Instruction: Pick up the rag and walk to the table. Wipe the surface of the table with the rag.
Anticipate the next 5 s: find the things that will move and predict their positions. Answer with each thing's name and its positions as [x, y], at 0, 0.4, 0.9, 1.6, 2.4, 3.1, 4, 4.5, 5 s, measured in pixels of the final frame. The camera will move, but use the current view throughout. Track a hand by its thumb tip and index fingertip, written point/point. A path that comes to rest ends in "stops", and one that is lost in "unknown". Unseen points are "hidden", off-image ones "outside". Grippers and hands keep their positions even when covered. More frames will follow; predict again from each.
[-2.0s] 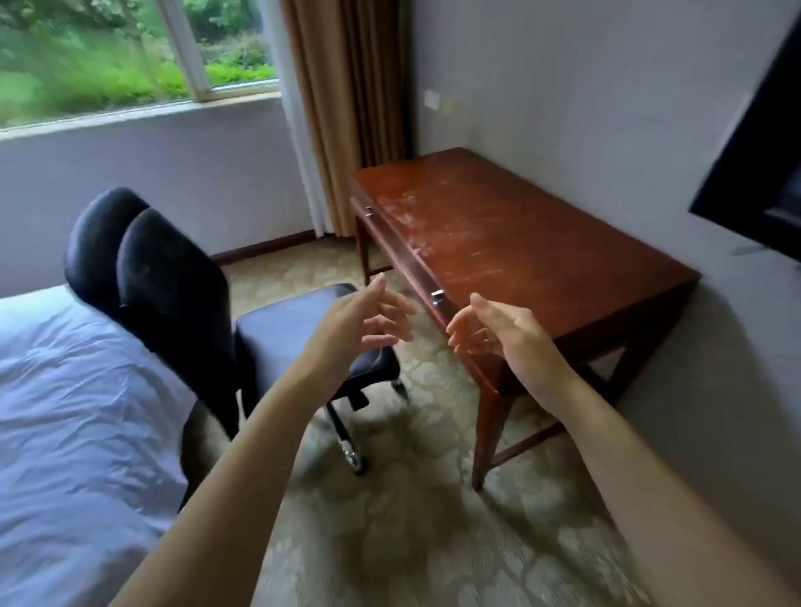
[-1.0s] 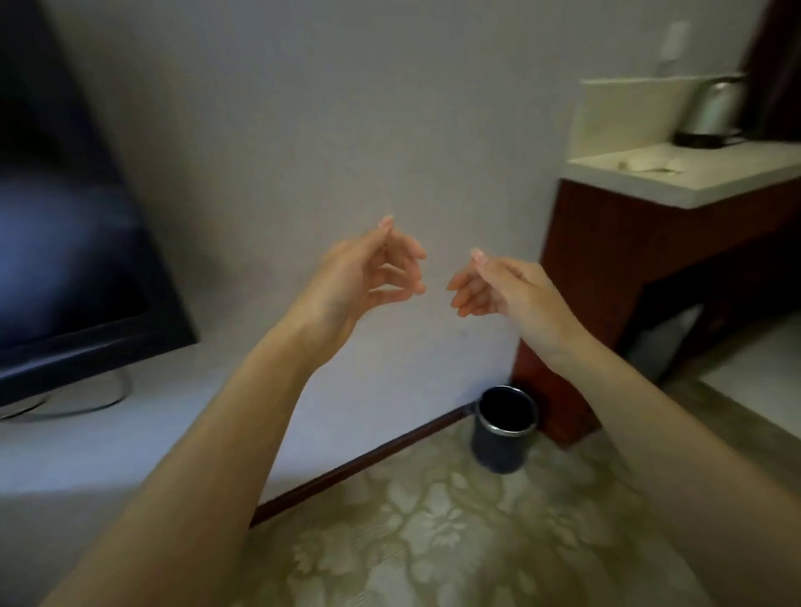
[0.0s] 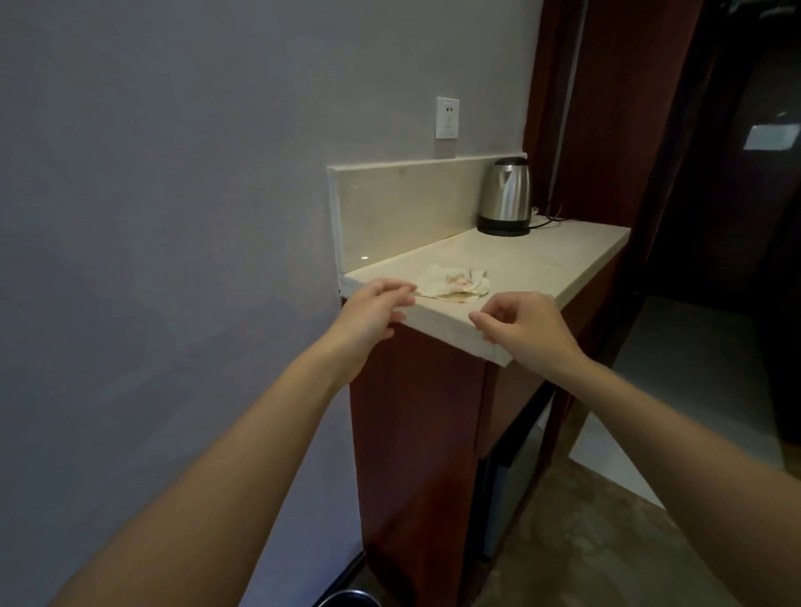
cream cloth rag: [453, 284] [453, 284] [448, 285] [125, 462] hidden hidden hidden hidden hidden
left hand: [409, 291]/[421, 292] [431, 274]/[409, 269] [424, 279]/[419, 281] [43, 459]/[24, 453] unknown
right hand: [469, 310]/[475, 328] [448, 280]/[456, 249] [443, 272]/[439, 253] [134, 436]/[83, 374] unknown

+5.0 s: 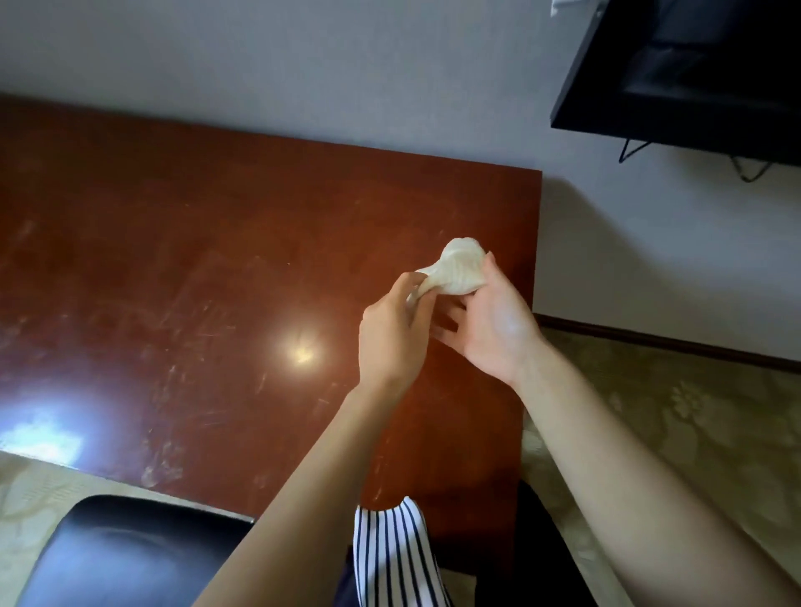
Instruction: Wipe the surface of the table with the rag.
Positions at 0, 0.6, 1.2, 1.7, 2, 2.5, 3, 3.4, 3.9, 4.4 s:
cream cloth rag: [456, 269] [506, 255] [545, 277] [499, 234] [497, 233] [481, 269] [478, 216] [482, 250] [476, 284] [503, 214]
left hand: [428, 289]/[433, 285] [518, 292]/[525, 290] [480, 376]/[462, 352] [438, 366]/[408, 355] [433, 374]/[408, 363] [428, 383]/[407, 369] [407, 431]/[369, 435] [410, 450]/[360, 462] [410, 434]/[356, 471] [410, 433]/[355, 467]
right hand: [476, 252]/[436, 260] [530, 225]/[480, 242] [554, 262]/[532, 260] [492, 287]/[487, 262] [500, 259]/[495, 258] [495, 323]/[454, 290] [466, 259]/[445, 233] [461, 297]/[443, 263] [487, 322]/[457, 303] [476, 248]/[468, 215]

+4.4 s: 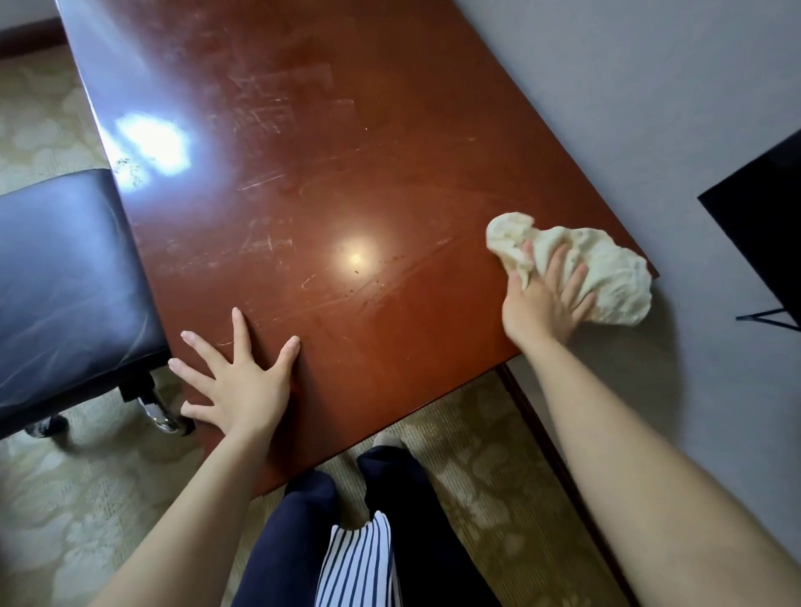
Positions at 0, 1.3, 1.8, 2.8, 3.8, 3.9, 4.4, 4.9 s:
cream cloth rag: [573, 265] [349, 299] [287, 348] [278, 424] [237, 286] [267, 306] [318, 301] [307, 196]
left hand: [296, 334]/[235, 309] [221, 373]/[172, 330] [167, 363]/[158, 348] [148, 371]/[206, 373] [192, 328]/[199, 333] [200, 329]/[203, 329] [237, 310]/[202, 299] [246, 303]/[213, 289]
right hand: [516, 269]/[543, 236] [310, 371]/[291, 324] [284, 413]/[247, 389] [297, 507]/[241, 492] [245, 369]/[231, 341] [297, 402]/[270, 369] [337, 360]/[300, 336] [296, 253]/[282, 217]

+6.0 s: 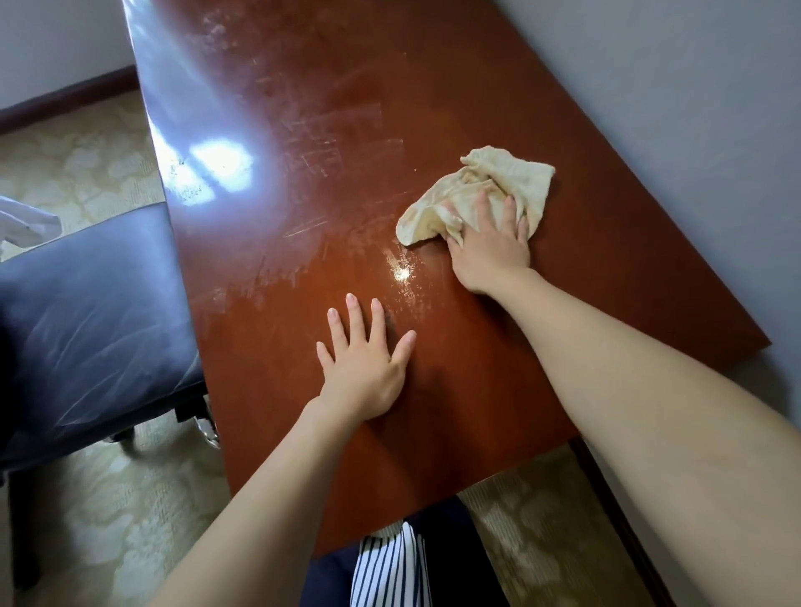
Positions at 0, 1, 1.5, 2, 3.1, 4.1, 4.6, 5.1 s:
cream cloth rag: [482, 198] [610, 236] [561, 351] [695, 289] [552, 178] [389, 206] [314, 287] [257, 296]
left hand: [409, 329]/[372, 295] [478, 302]/[456, 259] [477, 302]/[458, 258] [477, 301]/[457, 256] [395, 307]/[374, 262] [251, 347]/[198, 328] [214, 351]/[178, 334] [201, 355]/[171, 339]
right hand: [448, 234]/[450, 202] [583, 268]/[597, 229] [519, 416]/[519, 367] [670, 315]/[684, 279] [509, 184]/[522, 156] [350, 227]/[345, 195] [298, 366]/[271, 326] [233, 342]/[206, 311]

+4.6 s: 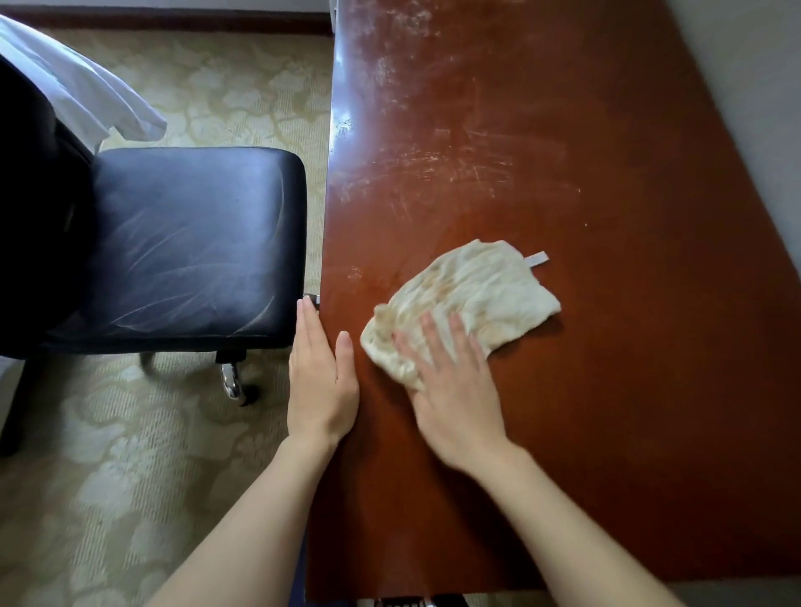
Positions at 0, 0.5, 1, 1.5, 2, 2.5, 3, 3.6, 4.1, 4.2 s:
cream cloth rag: [458, 307] [394, 291] [382, 266] [416, 343] [459, 205] [356, 248] [355, 126] [374, 185] [421, 161] [448, 129]
left hand: [341, 333]/[303, 298] [333, 335]/[296, 302] [342, 337]/[301, 292] [349, 278]/[327, 228] [288, 190]/[307, 154] [305, 186]/[313, 160] [309, 149]/[302, 143] [332, 136]/[317, 137] [349, 132]/[341, 148] [351, 133]/[343, 154]
right hand: [415, 381]/[396, 327] [354, 328]/[338, 286] [341, 317]/[330, 267] [370, 410]/[361, 365] [421, 206]/[448, 182] [309, 269]/[319, 235] [334, 152]/[321, 112] [348, 224]/[340, 177] [408, 188]/[400, 152] [430, 153]/[431, 119]

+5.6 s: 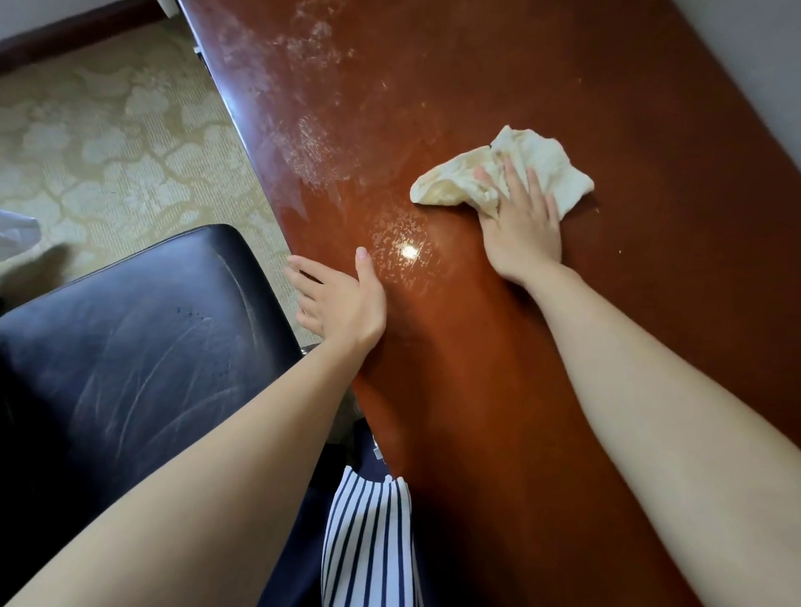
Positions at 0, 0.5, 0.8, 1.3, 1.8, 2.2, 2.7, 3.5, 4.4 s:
cream cloth rag: [507, 178] [490, 335] [526, 287] [577, 200] [554, 324] [663, 227] [626, 296] [707, 202] [679, 287]
left hand: [354, 248]/[286, 258] [413, 274]/[371, 226] [452, 236]/[430, 193] [453, 237]/[431, 191] [449, 241]/[430, 192] [452, 242]/[430, 192] [449, 241]/[428, 192] [573, 212]/[558, 158] [579, 208]/[565, 156]
right hand: [483, 204]/[483, 164] [469, 386]/[454, 331] [509, 327]/[496, 275] [544, 228]/[555, 189] [523, 363]/[535, 311] [627, 240]/[645, 207] [576, 327]/[595, 281] [682, 211]/[695, 177] [649, 317]/[672, 264]

